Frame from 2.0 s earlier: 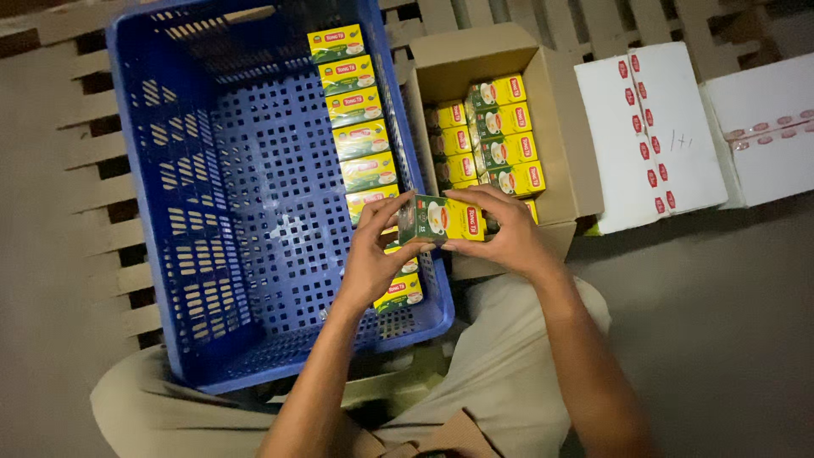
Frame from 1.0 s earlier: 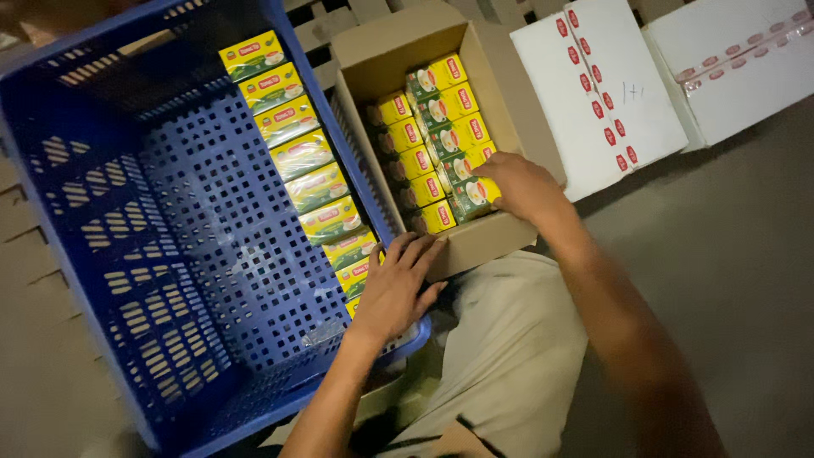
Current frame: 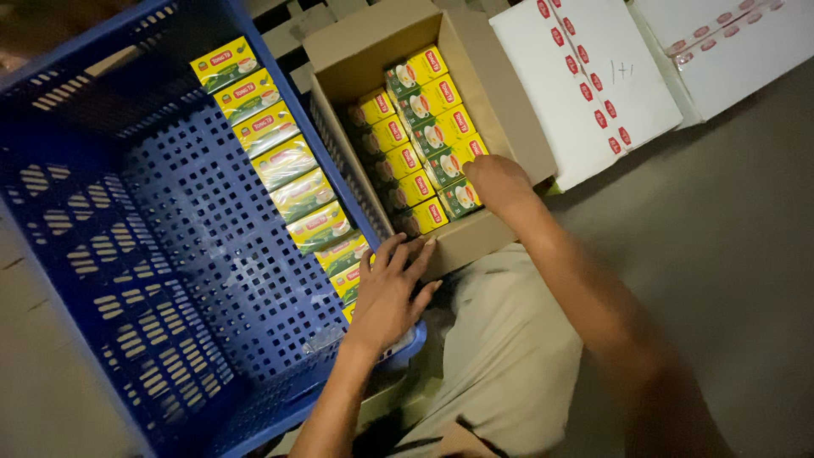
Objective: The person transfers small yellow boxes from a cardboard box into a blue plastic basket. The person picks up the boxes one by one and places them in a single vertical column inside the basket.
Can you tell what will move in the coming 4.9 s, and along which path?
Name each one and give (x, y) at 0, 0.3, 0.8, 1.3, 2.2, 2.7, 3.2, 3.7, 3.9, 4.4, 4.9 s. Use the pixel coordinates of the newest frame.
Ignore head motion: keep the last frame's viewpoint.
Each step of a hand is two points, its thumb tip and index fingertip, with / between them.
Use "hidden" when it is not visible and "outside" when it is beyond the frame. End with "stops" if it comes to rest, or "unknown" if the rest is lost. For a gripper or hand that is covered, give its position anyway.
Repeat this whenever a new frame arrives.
small yellow and green tea box: (466, 196) (463, 196) (466, 197) (465, 197) (481, 188) stops
small yellow and green tea box: (319, 228) (319, 228) (319, 228) (319, 228) (319, 228) (331, 224) (315, 237) (290, 259) (267, 255) (382, 220) (414, 197)
left hand: (436, 284)/(434, 246) (437, 283)/(435, 242) (438, 283)/(435, 242) (434, 286)/(434, 245) (360, 279)/(368, 253) (303, 227)/(293, 234) (304, 232)/(302, 237) (282, 263)/(259, 259) (262, 278)/(223, 258) (367, 249)/(335, 196) (384, 240)/(346, 186)
right hand: (482, 176)/(474, 179) (469, 192)/(450, 151) (473, 196)/(449, 150) (474, 178)/(466, 176) (417, 210)/(406, 196) (389, 189)/(385, 174) (401, 171)/(398, 156) (411, 175)/(401, 165) (389, 193)/(377, 177) (393, 251)/(379, 190) (419, 225)/(418, 167)

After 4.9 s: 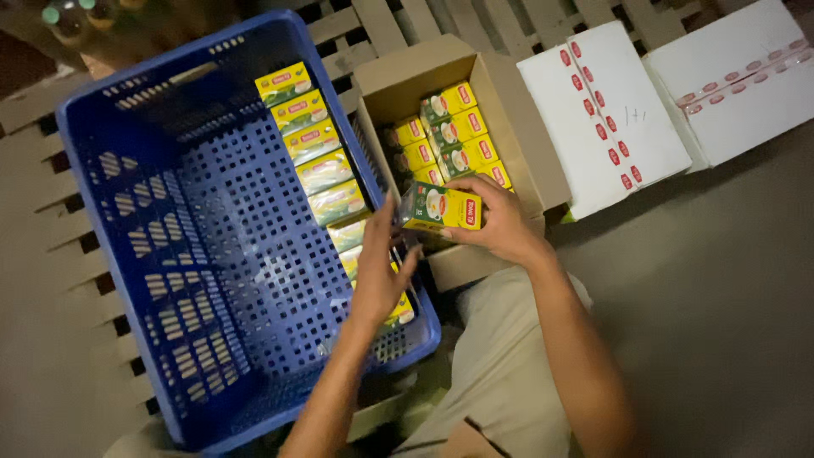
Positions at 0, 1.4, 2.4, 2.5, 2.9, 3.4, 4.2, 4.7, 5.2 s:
small yellow and green tea box: (443, 209) (405, 129) stops
small yellow and green tea box: (338, 204) (338, 204) (338, 204) (338, 204) (338, 204) (338, 204) (339, 210) (320, 222) (300, 220)
left hand: (414, 244)/(387, 192) (449, 279)/(451, 257) (450, 279)/(443, 271) (451, 278)/(442, 272) (451, 278)/(451, 255) (417, 285)/(421, 261) (339, 207)/(318, 212) (326, 218)/(315, 226) (303, 241)/(261, 217)
right hand: (445, 233)/(448, 183) (427, 147)/(402, 117) (448, 147)/(420, 118) (449, 145)/(421, 117) (450, 178)/(446, 155) (442, 225)/(441, 204) (415, 205)/(420, 178) (412, 203)/(418, 177) (415, 199)/(413, 172)

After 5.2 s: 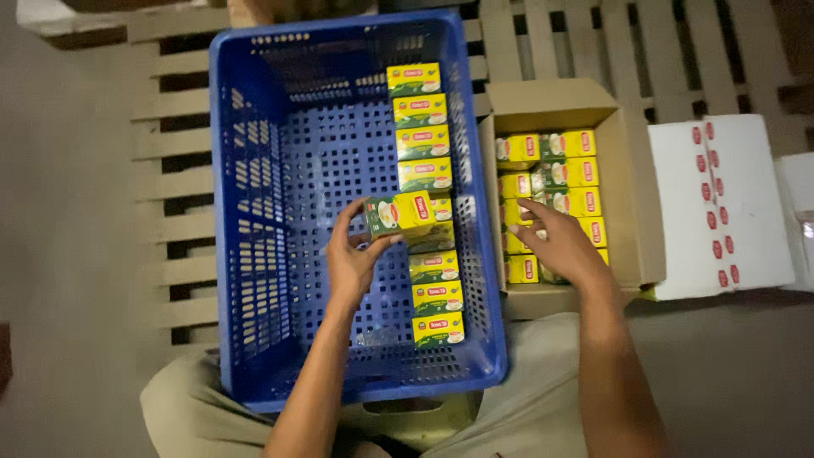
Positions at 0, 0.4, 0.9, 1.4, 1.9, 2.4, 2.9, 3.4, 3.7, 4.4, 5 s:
small yellow and green tea box: (401, 214) (496, 223) (523, 230) (539, 194) (523, 174) (526, 174) (517, 182) stops
left hand: (397, 235)/(364, 199) (469, 247)/(454, 196) (494, 246)/(470, 190) (521, 277)/(500, 267) (511, 272)/(502, 269) (508, 275)/(501, 272) (508, 275)/(505, 270) (509, 274)/(508, 268) (509, 274)/(507, 268) (509, 272)/(503, 271) (512, 274)/(516, 254)
right hand: (517, 229)/(519, 202) (511, 252)/(531, 178) (521, 255)/(530, 203) (532, 214)/(548, 175) (525, 192)/(517, 157) (529, 192)/(524, 151) (520, 194)/(514, 167) (514, 199)/(536, 155) (536, 206)/(547, 155) (512, 201)/(539, 142) (522, 235)/(520, 199)

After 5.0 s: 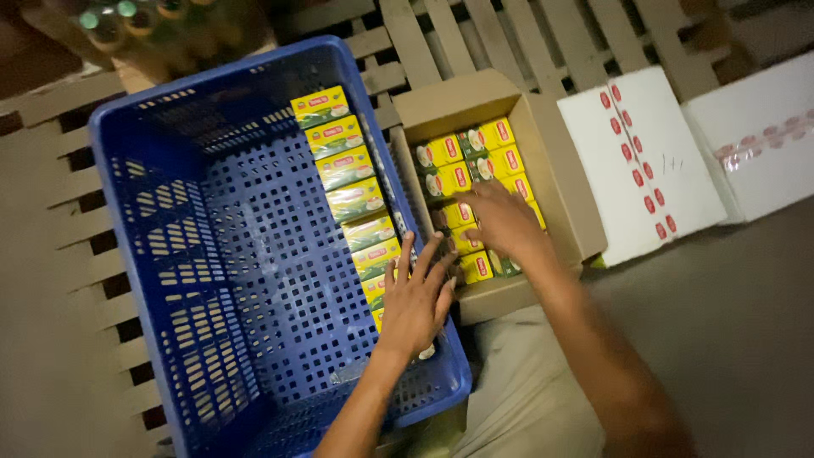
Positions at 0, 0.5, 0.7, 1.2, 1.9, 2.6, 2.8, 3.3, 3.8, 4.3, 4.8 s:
small yellow and green tea box: (355, 200) (355, 200) (355, 200) (351, 205) (298, 234) (454, 233) (458, 232) (485, 202) (459, 210) (455, 213) (451, 216)
left hand: (452, 279)/(453, 258) (359, 239)/(351, 214) (329, 211)/(308, 210) (356, 203)/(336, 208) (301, 244)/(268, 233) (441, 263)/(414, 208) (443, 261)/(416, 208) (460, 285)/(449, 272) (453, 285)/(446, 284) stops
right hand: (462, 233)/(452, 198) (434, 243)/(438, 219) (439, 226)/(446, 203) (429, 215)/(444, 197) (458, 209)/(470, 190) (467, 221)/(455, 191) (455, 257)/(452, 204) (482, 222)/(497, 184) (463, 226)/(451, 190) (456, 226)/(446, 194) (452, 242)/(444, 187)

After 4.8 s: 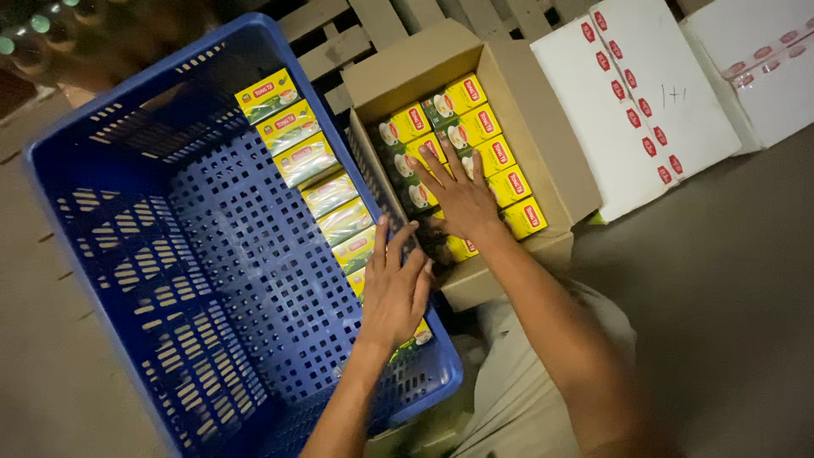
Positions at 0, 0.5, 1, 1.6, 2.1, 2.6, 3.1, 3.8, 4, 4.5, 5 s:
small yellow and green tea box: (304, 160) (304, 160) (304, 160) (304, 160) (304, 160) (303, 161) (280, 184) (343, 263) (414, 292) (451, 277) (446, 223)
left hand: (430, 265)/(424, 269) (427, 262)/(423, 265) (424, 267)/(416, 263) (416, 324)/(384, 273) (296, 217)/(287, 200) (298, 157)/(297, 163) (280, 181)/(264, 184) (343, 294)/(301, 240) (406, 321)/(378, 256) (430, 314)/(404, 256) (434, 300)/(428, 296)
right hand: (432, 218)/(412, 161) (435, 210)/(423, 152) (439, 204)/(447, 165) (443, 264)/(449, 233) (445, 245)/(448, 204) (452, 241)/(458, 220) (442, 242)/(445, 222) (450, 252)/(447, 220) (416, 326)/(418, 243) (448, 307)/(444, 240) (463, 239)/(436, 198)

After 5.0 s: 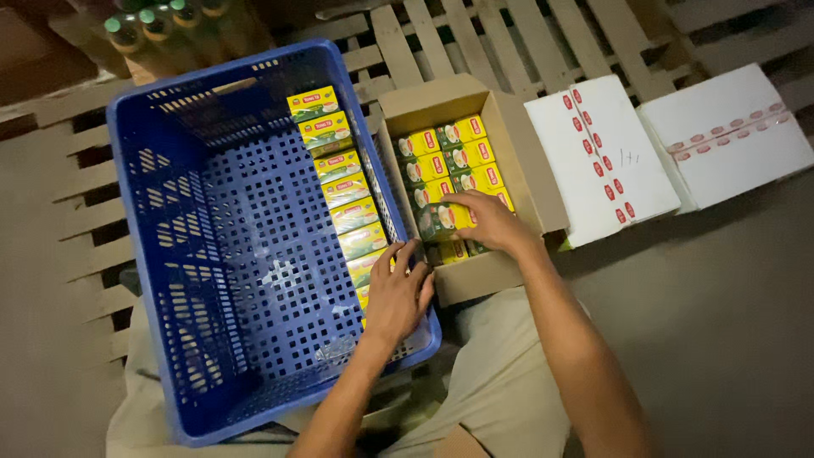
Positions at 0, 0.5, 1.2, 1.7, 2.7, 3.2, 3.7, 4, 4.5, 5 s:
small yellow and green tea box: (324, 130) (324, 130) (324, 130) (324, 130) (324, 130) (324, 130) (322, 138) (324, 153) (319, 165) (425, 218)
left hand: (430, 276)/(424, 275) (432, 272)/(428, 272) (431, 278)/(424, 278) (429, 276)/(424, 279) (379, 260)/(385, 242) (297, 153)/(296, 154) (324, 130)/(295, 140) (326, 146)/(291, 152) (325, 182)/(294, 167) (423, 238)/(390, 186)
right hand: (459, 235)/(442, 198) (446, 236)/(432, 205) (450, 232)/(450, 206) (453, 223)/(443, 215) (459, 224)/(458, 218) (465, 238)/(467, 233) (476, 246)/(473, 236) (468, 240)/(467, 235) (457, 214)/(455, 205) (443, 239)/(448, 174)

